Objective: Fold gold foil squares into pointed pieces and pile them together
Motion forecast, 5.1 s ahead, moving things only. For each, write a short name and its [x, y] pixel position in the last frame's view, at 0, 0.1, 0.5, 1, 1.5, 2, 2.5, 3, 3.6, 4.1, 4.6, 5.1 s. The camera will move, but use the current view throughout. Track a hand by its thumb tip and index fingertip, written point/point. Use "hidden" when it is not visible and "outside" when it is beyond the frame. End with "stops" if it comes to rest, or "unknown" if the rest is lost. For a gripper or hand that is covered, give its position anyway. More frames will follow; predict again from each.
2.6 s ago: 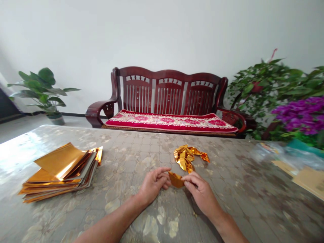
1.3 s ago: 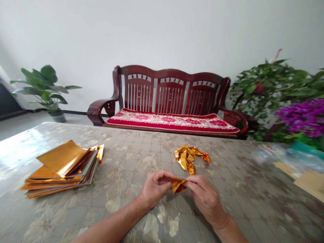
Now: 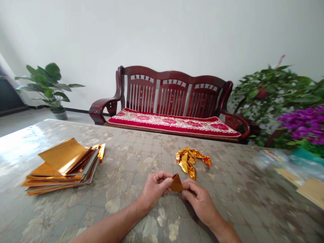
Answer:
folded gold foil piece: [176, 184] [176, 185] [177, 184] [174, 184] [175, 183] [179, 183] [180, 183] [181, 183] [180, 182] [181, 180] [183, 193] [184, 189]
left hand: [175, 179]/[174, 180] [175, 179]/[174, 181] [175, 179]/[174, 181] [169, 176]/[172, 174] [170, 179]/[171, 170] [169, 180]/[169, 182] [170, 181]/[169, 184] [173, 183]/[169, 185] [172, 181]/[169, 184] [172, 184]/[170, 187] [175, 187]/[171, 188] [182, 186]/[180, 183]
right hand: [183, 190]/[182, 194] [182, 190]/[182, 195] [181, 191]/[182, 196] [182, 191]/[183, 197] [184, 189]/[182, 194] [188, 191]/[183, 178] [191, 186]/[189, 171] [192, 186]/[186, 177] [192, 187]/[189, 173] [194, 185]/[188, 172] [193, 189]/[186, 189] [187, 185]/[185, 190]

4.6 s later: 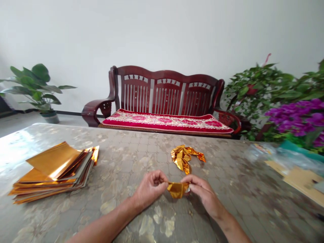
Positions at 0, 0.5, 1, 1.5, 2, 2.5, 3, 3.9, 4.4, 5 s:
folded gold foil piece: [178, 190] [178, 186] [177, 186] [177, 185] [177, 183] [174, 184] [172, 187] [172, 190] [172, 189] [174, 180]
left hand: [170, 184]/[166, 186] [175, 183]/[175, 180] [177, 185]/[172, 183] [176, 185]/[171, 185] [173, 180]/[170, 181] [164, 180]/[166, 180] [166, 186]/[169, 189] [170, 192]/[175, 192] [167, 190]/[173, 194] [163, 183]/[167, 168]
right hand: [187, 185]/[181, 185] [181, 181]/[180, 186] [179, 182]/[179, 186] [180, 183]/[180, 186] [182, 179]/[180, 182] [185, 183]/[180, 182] [181, 191]/[174, 188] [177, 193]/[171, 193] [177, 192]/[171, 194] [182, 183]/[179, 173]

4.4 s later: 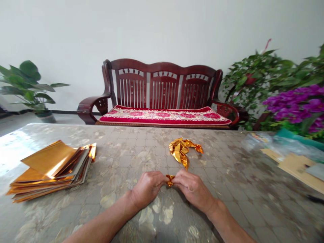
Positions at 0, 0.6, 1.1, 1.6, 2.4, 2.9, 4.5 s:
folded gold foil piece: [170, 181] [172, 172] [173, 170] [170, 174] stops
left hand: [165, 181]/[171, 185] [161, 176]/[165, 161] [165, 176]/[166, 162] [165, 173]/[165, 164] [163, 170]/[164, 161] [165, 172]/[164, 161] unknown
right hand: [174, 183]/[168, 185] [180, 175]/[177, 165] [180, 171]/[177, 164] [176, 174]/[173, 170] [178, 172]/[175, 170] [176, 173]/[174, 171] [176, 173]/[173, 171]

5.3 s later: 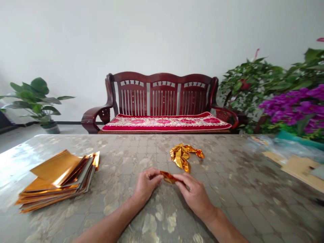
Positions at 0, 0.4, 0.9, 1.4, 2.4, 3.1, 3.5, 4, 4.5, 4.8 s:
folded gold foil piece: [169, 178] [170, 175] [170, 180] [172, 183] [171, 187] stops
left hand: [163, 175]/[163, 177] [164, 173]/[162, 176] [164, 180]/[167, 182] [165, 182]/[169, 183] [170, 188]/[174, 189] [170, 185]/[176, 187] [171, 186]/[176, 185] [169, 184]/[173, 184] [169, 185]/[173, 187] [170, 186]/[173, 190]
right hand: [178, 181]/[173, 176] [179, 180]/[177, 169] [183, 182]/[176, 181] [181, 185]/[173, 187] [178, 186]/[171, 187] [178, 184]/[169, 184] [179, 184]/[168, 183] [179, 185]/[170, 185] [175, 186]/[172, 189] [175, 186]/[174, 192]

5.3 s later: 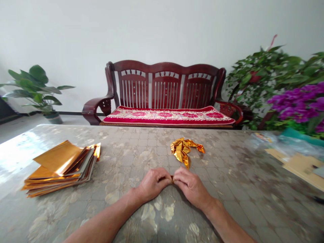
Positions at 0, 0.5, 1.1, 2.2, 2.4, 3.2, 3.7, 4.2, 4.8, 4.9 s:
folded gold foil piece: [172, 179] [172, 181] [172, 181] [172, 178] [172, 178] [175, 174] [172, 169] [172, 171] [172, 173] [172, 174]
left hand: [170, 180]/[172, 186] [170, 180]/[171, 184] [170, 181]/[172, 186] [170, 178]/[172, 180] [170, 178]/[173, 180] [168, 175]/[170, 176] [164, 169]/[166, 171] [165, 170]/[168, 172] [166, 173]/[169, 174] [167, 174]/[170, 175]
right hand: [174, 180]/[173, 186] [174, 179]/[174, 186] [174, 180]/[174, 187] [175, 178]/[171, 179] [175, 178]/[171, 179] [177, 175]/[176, 170] [181, 171]/[174, 167] [179, 172]/[174, 169] [178, 174]/[173, 173] [177, 174]/[173, 174]

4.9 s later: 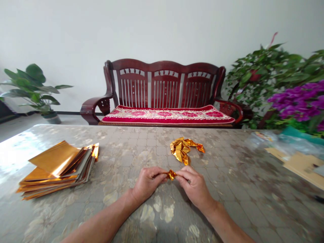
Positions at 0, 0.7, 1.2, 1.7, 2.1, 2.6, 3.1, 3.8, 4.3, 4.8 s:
folded gold foil piece: [171, 175] [170, 175] [170, 175] [169, 175] [169, 175] [169, 172] [170, 172] [169, 168] [168, 171] [169, 174]
left hand: [166, 174]/[170, 175] [167, 174]/[169, 176] [167, 175]/[169, 176] [168, 176]/[169, 179] [168, 176]/[169, 180] [166, 171]/[169, 170] [168, 172]/[171, 170] [163, 167]/[167, 167] [161, 169]/[164, 163] [167, 174]/[170, 178]
right hand: [177, 175]/[173, 175] [175, 176]/[171, 176] [174, 175]/[170, 175] [172, 176]/[169, 177] [173, 177]/[168, 178] [174, 172]/[168, 169] [172, 171]/[168, 170] [176, 171]/[173, 163] [177, 175]/[171, 172] [177, 178]/[171, 177]

